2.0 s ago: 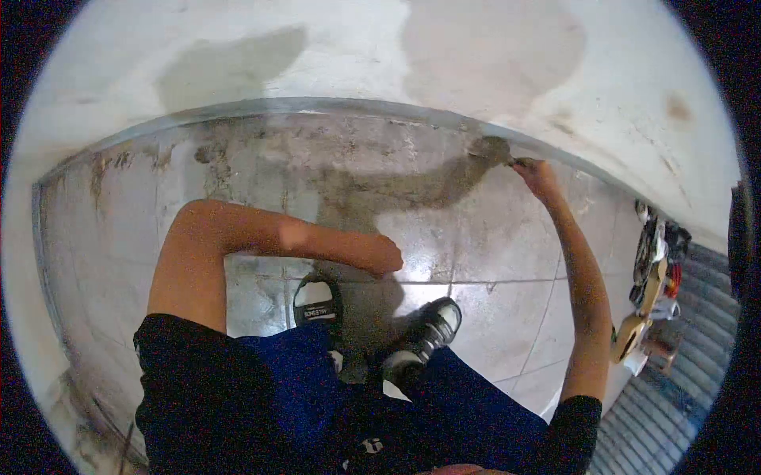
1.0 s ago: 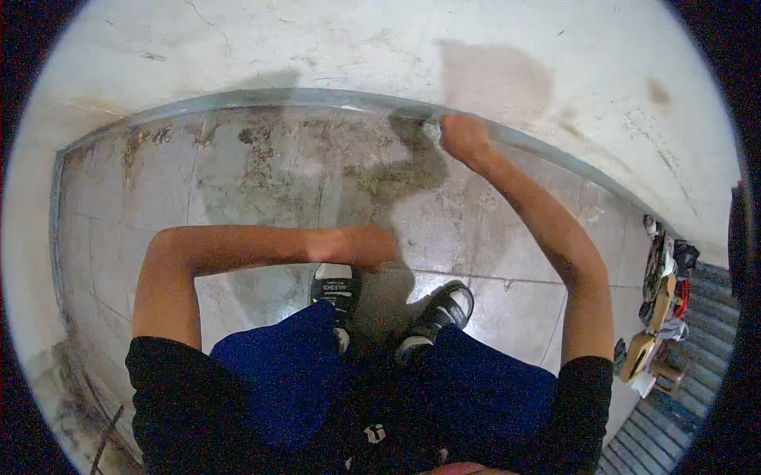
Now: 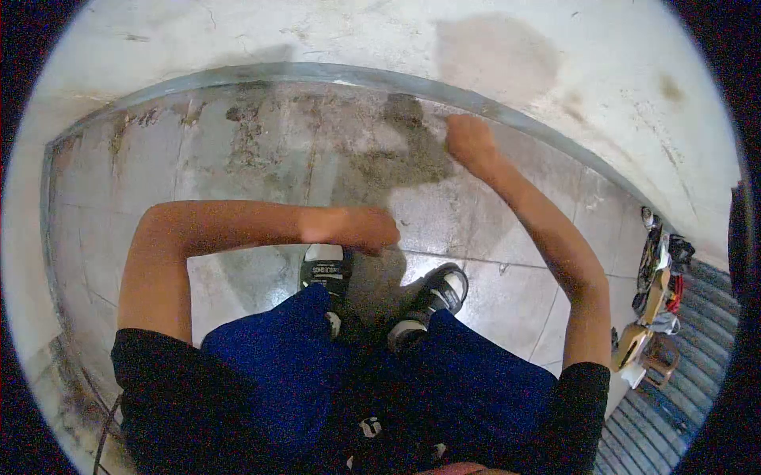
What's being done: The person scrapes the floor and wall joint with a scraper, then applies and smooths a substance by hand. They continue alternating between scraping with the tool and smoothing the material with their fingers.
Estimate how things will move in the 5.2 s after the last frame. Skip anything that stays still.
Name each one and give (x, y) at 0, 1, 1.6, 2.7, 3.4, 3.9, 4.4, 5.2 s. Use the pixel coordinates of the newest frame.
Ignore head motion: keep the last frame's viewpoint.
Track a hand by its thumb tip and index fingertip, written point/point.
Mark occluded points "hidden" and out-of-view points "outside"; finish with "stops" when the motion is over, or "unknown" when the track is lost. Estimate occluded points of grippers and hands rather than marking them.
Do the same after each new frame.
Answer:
metal scraper with dark handle: (444, 116) (433, 153) (445, 163) (450, 148) (464, 151) (460, 158) (468, 143) (460, 148)
left hand: (376, 250)/(380, 239) (377, 245)/(374, 229) (380, 231)/(389, 212) (447, 153)/(451, 145) (442, 159)/(442, 153) (447, 157)/(456, 155) (458, 143)/(466, 141) (443, 147)/(459, 140)
right hand: (450, 132)/(453, 131) (448, 184)/(442, 159) (461, 192)/(460, 170) (454, 161)/(457, 161) (474, 168)/(469, 154) (467, 173)/(464, 158) (474, 162)/(472, 143) (462, 168)/(460, 149)

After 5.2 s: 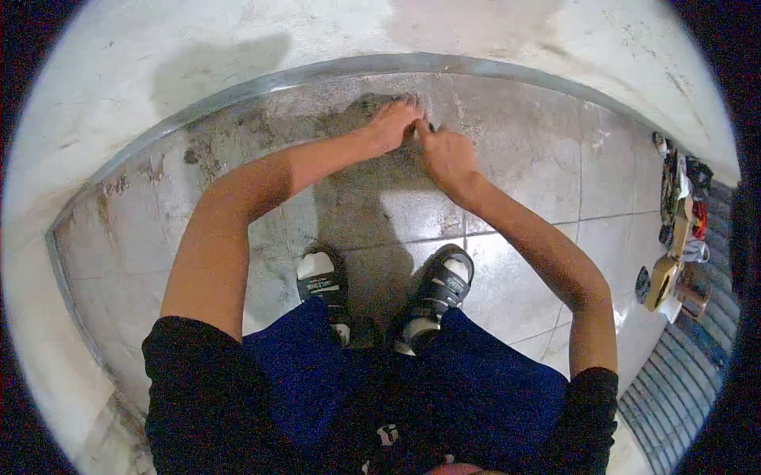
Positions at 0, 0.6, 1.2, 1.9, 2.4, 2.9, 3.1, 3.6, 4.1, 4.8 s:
metal scraper with dark handle: (423, 122) (425, 115) (418, 115) (422, 137) (433, 147) (421, 115) (428, 132) (446, 160) (413, 112) (378, 149)
left hand: (404, 125)/(422, 112) (419, 124)/(424, 120) (417, 123)/(418, 121) (397, 134)/(412, 130) (420, 142)/(429, 136) (420, 112)/(424, 113) (427, 125)/(430, 128) (427, 156)/(436, 152) (412, 116)/(416, 111) (388, 146)/(383, 149)
right hand: (429, 147)/(422, 126) (435, 145)/(428, 123) (424, 146)/(424, 129) (423, 157)/(420, 137) (437, 167)/(435, 148) (429, 133)/(431, 119) (431, 156)/(432, 139) (451, 181)/(448, 163) (415, 132)/(417, 123) (380, 169)/(381, 147)

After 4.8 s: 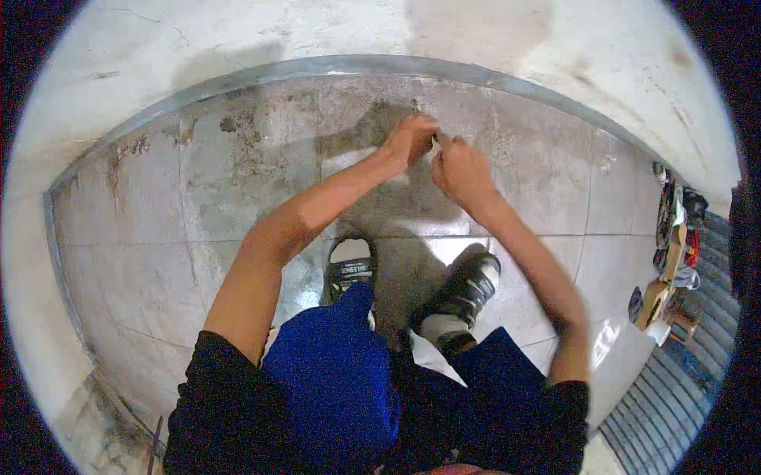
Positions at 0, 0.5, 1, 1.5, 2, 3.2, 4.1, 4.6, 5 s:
metal scraper with dark handle: (435, 141) (424, 111) (428, 114) (411, 118) (405, 141) (463, 114) (418, 107) (452, 118) (408, 104)
left hand: (441, 141)/(434, 143) (417, 108)/(429, 93) (424, 117)/(424, 111) (404, 129)/(405, 122) (400, 130)/(399, 121) outside outside (271, 405)/(304, 381) (410, 139)/(407, 135)
right hand: (441, 157)/(443, 138) (422, 123)/(424, 125) (430, 115)/(433, 114) (412, 118)/(417, 119) (406, 139)/(408, 140) (466, 124)/(474, 118) (422, 120)/(426, 110) (447, 134)/(454, 123) (412, 121)/(421, 124)

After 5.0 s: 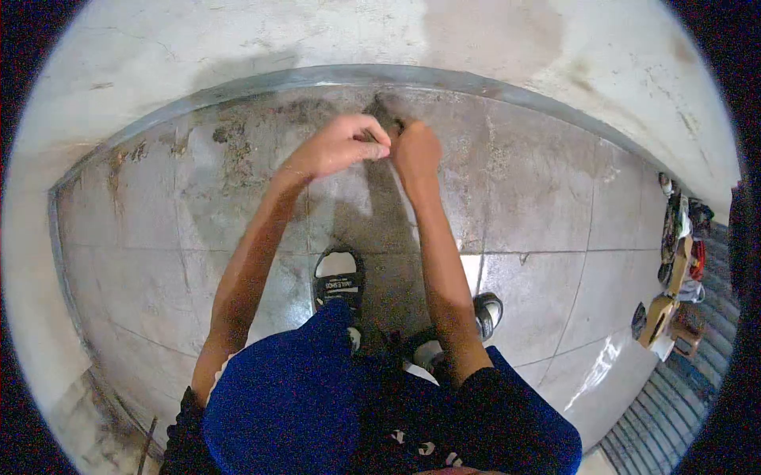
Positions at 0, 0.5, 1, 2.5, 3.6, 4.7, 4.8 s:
metal scraper with dark handle: (394, 115) (394, 107) (409, 108) (482, 114) (516, 140) (513, 164) (545, 181)
left hand: (386, 152)/(385, 148) (348, 156)/(351, 156) (344, 150)/(346, 152) (344, 154)/(343, 156) (387, 270)/(379, 251) (344, 258)/(333, 238) (326, 257)/(313, 239)
right hand: (398, 133)/(407, 135) (407, 111)/(412, 112) (413, 117)/(421, 119) (488, 122)/(490, 120) (537, 145)/(538, 146) (533, 171)/(533, 165) (555, 181)/(557, 183)

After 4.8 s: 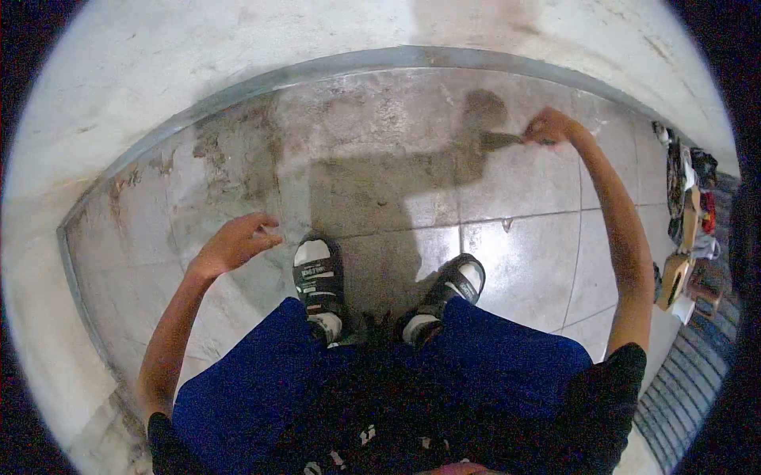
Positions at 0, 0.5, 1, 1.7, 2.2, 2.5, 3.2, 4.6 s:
metal scraper with dark handle: (511, 139) (500, 125) (451, 141) (438, 186) (461, 217) (477, 144) (476, 92) (423, 101)
left hand: (279, 241)/(271, 228) (284, 238)/(281, 222) (281, 242)/(274, 230) (299, 229)/(292, 214) (280, 229)/(274, 215) (296, 224)/(290, 209) (286, 238)/(278, 226) (274, 232)/(264, 222)
right hand: (521, 137)/(526, 139) (518, 127)/(524, 129) (465, 150)/(472, 149) (456, 204)/(457, 190) (474, 237)/(477, 230) (498, 150)/(503, 150) (492, 91)/(500, 96) (440, 98)/(449, 101)

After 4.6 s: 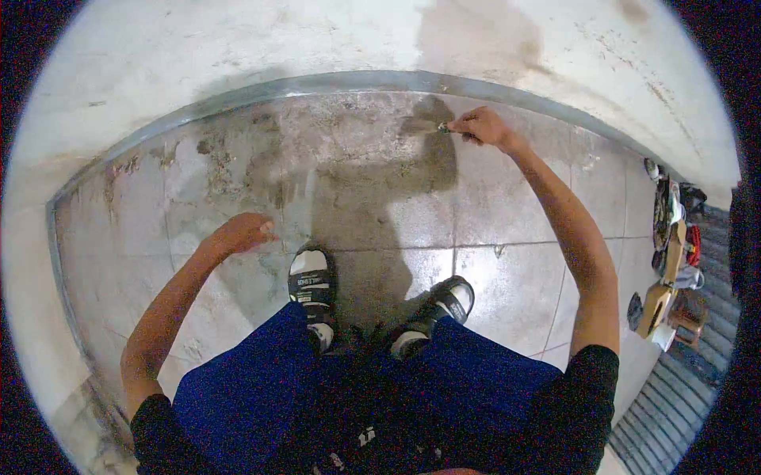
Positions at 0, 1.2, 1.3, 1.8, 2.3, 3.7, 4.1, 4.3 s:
metal scraper with dark handle: (434, 127) (413, 93) (399, 96) (364, 104) (361, 157) (483, 181) (420, 170) (454, 166)
left hand: (276, 239)/(266, 228) (283, 238)/(271, 229) (283, 238)/(268, 231) (283, 235)/(272, 225) (285, 234)/(275, 222) (276, 236)/(267, 224) (287, 232)/(278, 217) (286, 236)/(278, 223)
right hand: (451, 126)/(458, 130) (428, 106)/(430, 106) (414, 109)/(417, 107) (373, 124)/(372, 115) (378, 184)/(368, 151) (505, 185)/(502, 182) (444, 172)/(444, 170) (474, 169)/(474, 168)

